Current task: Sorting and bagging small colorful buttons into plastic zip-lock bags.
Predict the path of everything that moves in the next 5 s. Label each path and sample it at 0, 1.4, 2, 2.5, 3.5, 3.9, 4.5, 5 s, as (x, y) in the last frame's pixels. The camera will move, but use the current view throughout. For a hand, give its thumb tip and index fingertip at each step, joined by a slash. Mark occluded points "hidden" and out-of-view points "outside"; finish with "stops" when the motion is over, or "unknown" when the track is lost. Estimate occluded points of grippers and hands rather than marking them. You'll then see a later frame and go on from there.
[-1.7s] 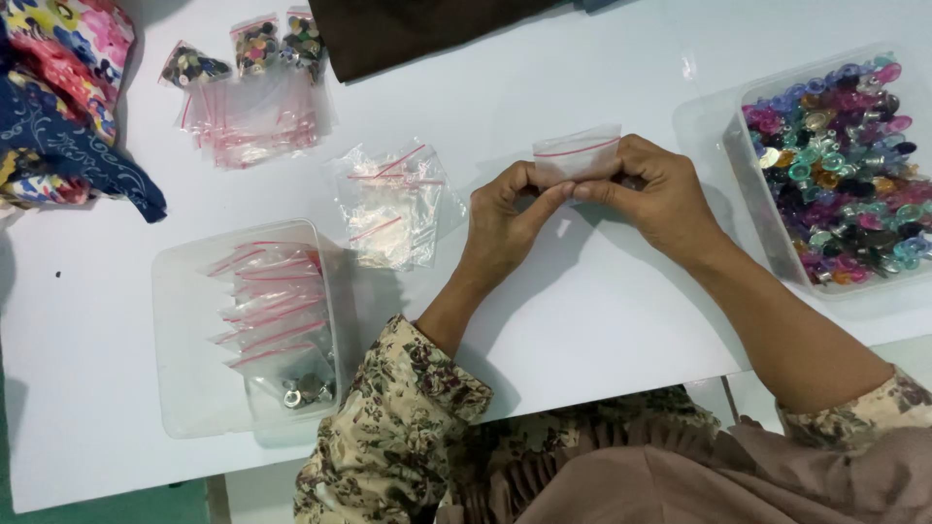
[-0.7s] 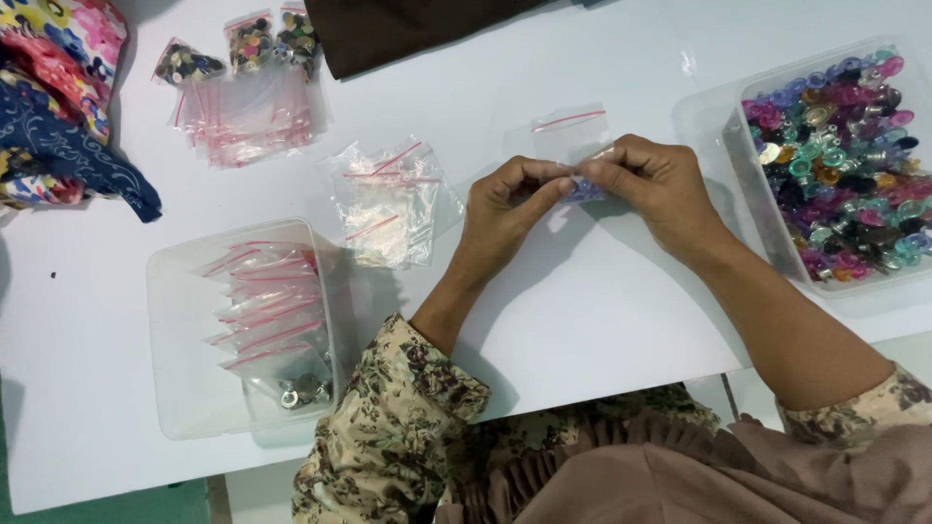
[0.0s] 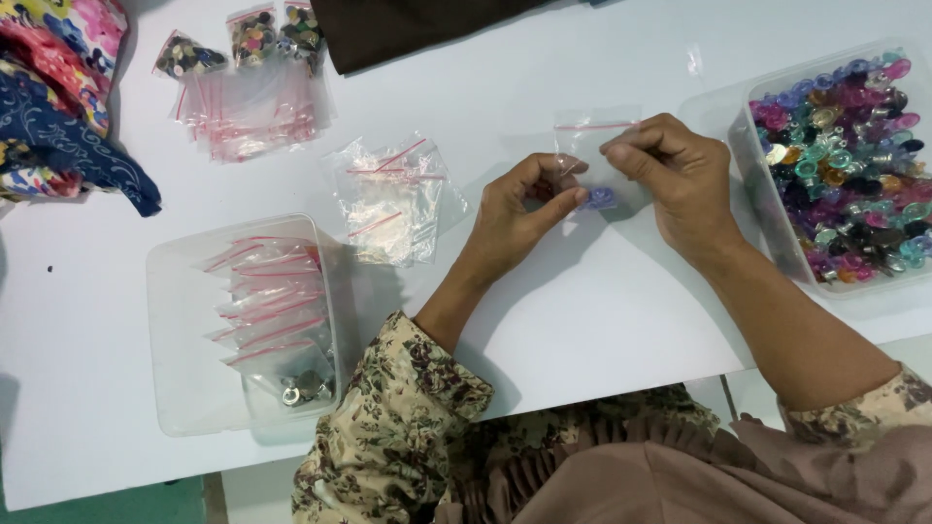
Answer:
zip-lock bag of purple buttons: (594, 163) (589, 168) (591, 171) (585, 169) (590, 200) (587, 202) (590, 201) (569, 192)
left hand: (586, 198)/(581, 170) (563, 173)/(564, 164) (567, 177)/(566, 170) (559, 175)/(560, 168) (574, 188)/(572, 183) (572, 190)/(569, 186) (567, 186)/(567, 183) (552, 176)/(550, 175)
right hand: (608, 150)/(611, 149) (593, 174)/(600, 154) (572, 200)/(579, 192) (582, 193)/(594, 170) (604, 185)/(604, 176) (605, 185)/(606, 175) (559, 214)/(564, 200) (563, 206)/(561, 187)

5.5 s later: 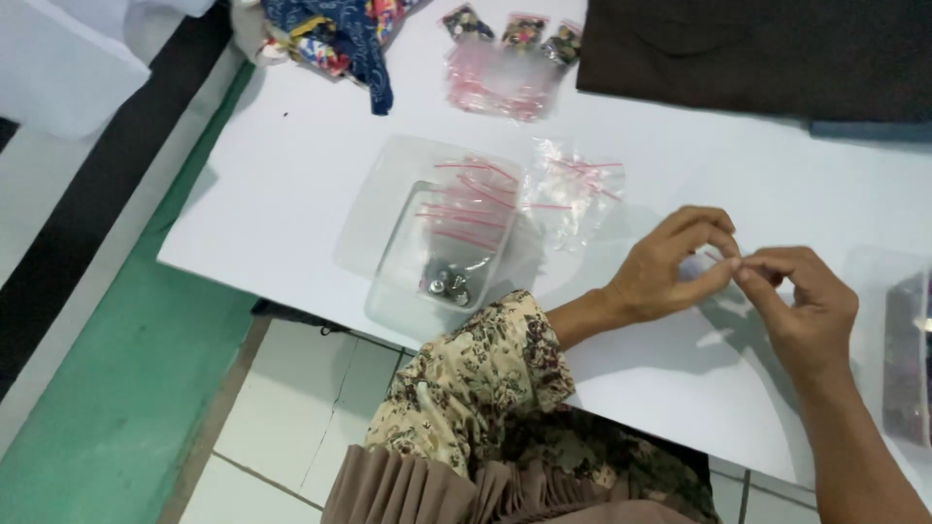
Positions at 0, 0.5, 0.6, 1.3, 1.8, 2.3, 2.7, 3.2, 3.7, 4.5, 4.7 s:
zip-lock bag of purple buttons: (708, 266) (554, 308) (487, 303) (384, 253) (380, 260) (376, 267) stops
left hand: (734, 266)/(734, 254) (518, 338)/(534, 307) (456, 319)/(464, 287) (351, 247)/(350, 242) (412, 244)/(422, 217) (847, 340)/(871, 314) (897, 329)/(920, 305) (928, 375)/outside outside outside outside
right hand: (737, 269)/(744, 265) (571, 319)/(563, 307) (507, 304)/(500, 294) (377, 252)/(359, 237) (439, 251)/(420, 237) outside outside outside outside outside outside

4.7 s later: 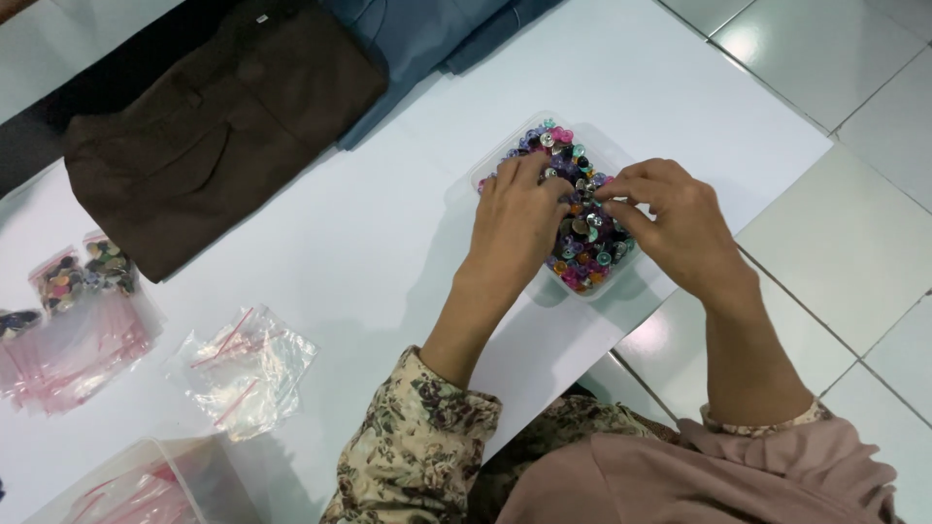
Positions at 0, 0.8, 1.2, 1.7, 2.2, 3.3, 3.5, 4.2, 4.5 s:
orange button: hidden hidden hidden (451, 263) hidden (408, 284) stops
orange button: hidden hidden hidden hidden hidden hidden hidden (571, 257) (450, 295)
left hand: (560, 209)/(565, 197) (579, 217)/(574, 200) (573, 219)/(570, 202) (447, 272)/(443, 254) (405, 288)/(402, 275) (563, 263)/(548, 265) (539, 259)/(552, 274) (499, 257)/(497, 275) (411, 293)/(411, 296)
right hand: (607, 205)/(601, 192) (620, 196)/(607, 177) (613, 194)/(611, 189) (498, 247)/(497, 237) (446, 267)/(438, 272) (605, 265)/(587, 248) (599, 264)/(588, 244) (572, 265)/(575, 247) (456, 299)/(454, 287)

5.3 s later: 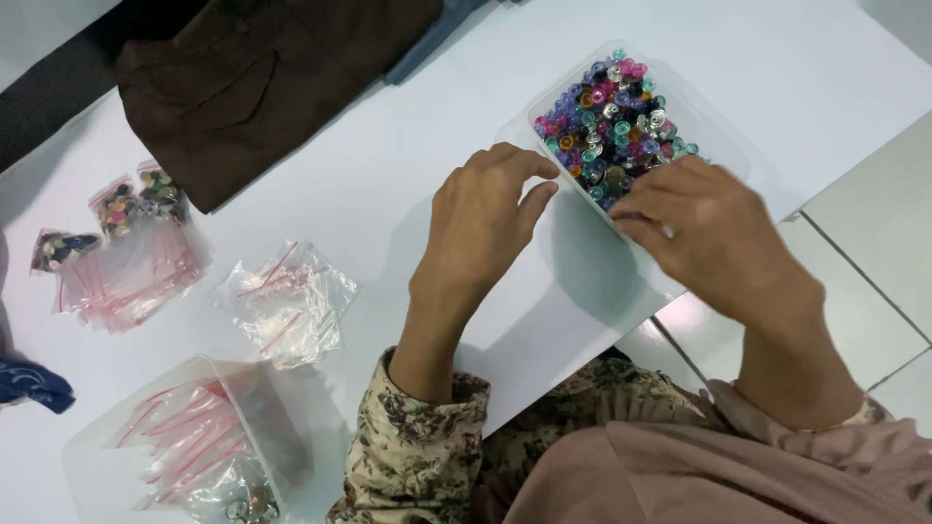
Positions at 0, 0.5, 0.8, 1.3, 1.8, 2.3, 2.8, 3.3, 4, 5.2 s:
orange button: hidden hidden hidden (515, 217) (473, 285) stops
left hand: (547, 186)/(552, 180) (561, 163)/(554, 164) (557, 164)/(562, 158) (510, 226)/(515, 210) (468, 297)/(466, 280) (521, 173)/(520, 165) (548, 132)/(554, 136) (562, 144)/(566, 135) (478, 181)/(481, 165) (505, 181)/(506, 168)
right hand: (617, 226)/(612, 210) (656, 217)/(674, 237) (615, 183)/(620, 194) (579, 202)/(564, 189) (509, 276)/(482, 258) (596, 174)/(586, 166) (599, 111)/(590, 105) (604, 111)/(598, 106) (578, 138)/(582, 129) (575, 150)/(575, 145)

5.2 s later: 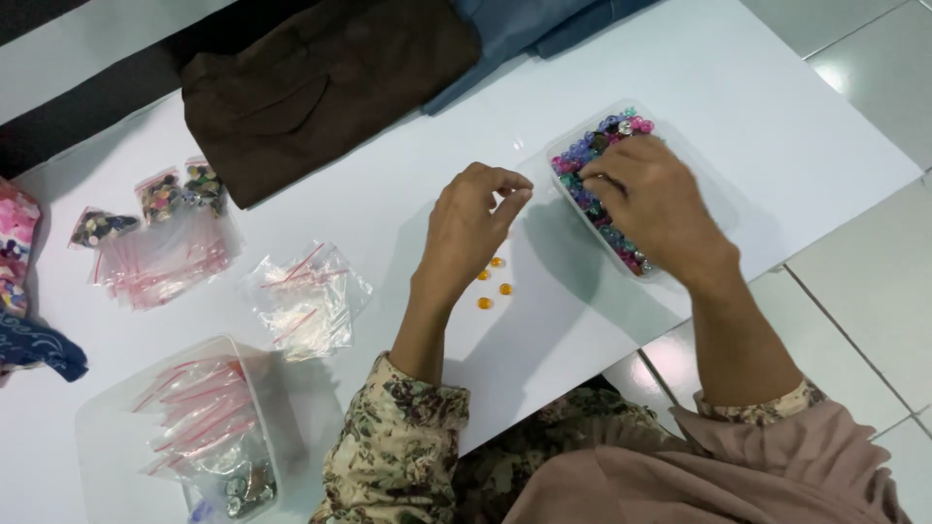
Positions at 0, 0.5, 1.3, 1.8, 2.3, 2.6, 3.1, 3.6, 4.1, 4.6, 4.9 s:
clear zip-lock bag with red seal: hidden hidden hidden hidden hidden hidden (293, 298) (333, 304) (363, 281) (422, 223) (430, 226)
orange button: hidden hidden hidden (501, 258) (491, 329) stops
orange button: hidden hidden hidden (571, 264) (521, 318) (521, 320) hidden hidden hidden (520, 316) (520, 316)
left hand: (525, 198)/(526, 188) (619, 164)/(625, 157) (636, 166)/(634, 157) (500, 262)/(487, 255) (488, 339)/(480, 327) (477, 351)/(464, 328) (346, 323)/(347, 325) (362, 319)/(389, 348) (369, 277)/(381, 270) (436, 221)/(424, 222) (440, 227)/(431, 223)
right hand: (587, 179)/(587, 175) (655, 193)/(649, 186) (669, 224)/(666, 210) (576, 275)/(567, 257) (518, 327)/(507, 315) (515, 328)/(505, 314) (376, 301)/(371, 287) (377, 298)/(393, 296) (411, 316)/(413, 307) (454, 217)/(447, 197) (439, 237)/(442, 220)

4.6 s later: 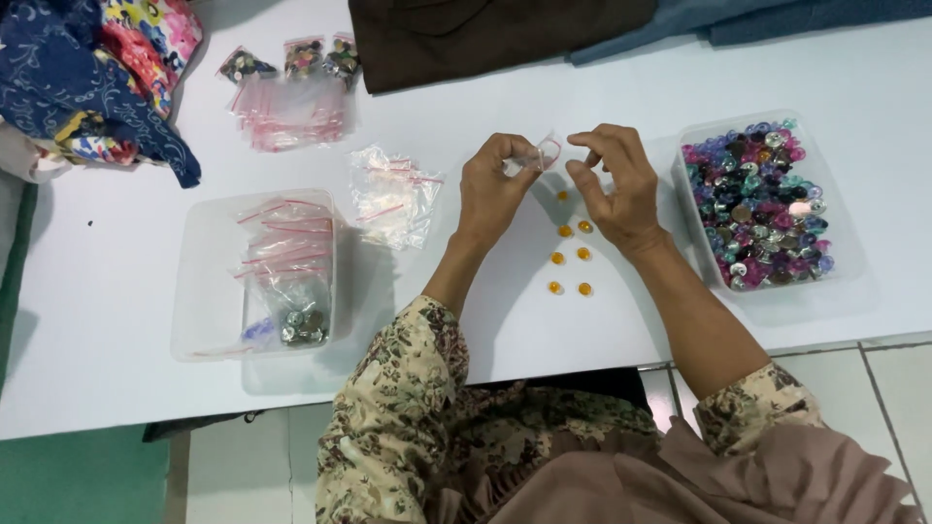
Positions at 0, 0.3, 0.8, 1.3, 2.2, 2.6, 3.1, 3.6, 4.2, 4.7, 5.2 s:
clear zip-lock bag with red seal: (536, 157) (542, 163) (547, 159) (545, 157) (538, 152) (541, 149) (511, 128) (521, 138) (532, 147) (523, 137) (501, 126)
left hand: (547, 163)/(536, 159) (544, 173)/(540, 164) (548, 166)/(543, 166) (569, 193)/(560, 130) (567, 188)/(559, 138) (567, 191)/(561, 141) (533, 157)/(518, 108) (550, 171)/(538, 119) (555, 182)/(550, 129) (549, 172)/(538, 118) (528, 154)/(510, 103)
right hand: (570, 161)/(572, 140) (546, 176)/(555, 162) (544, 176)/(554, 171) (552, 171)/(555, 144) (549, 191)/(579, 123) (551, 187)/(575, 125) (574, 164)/(570, 140) (579, 147)/(572, 128) (575, 151)/(572, 128) (588, 149)/(588, 127) (575, 198)/(580, 169)

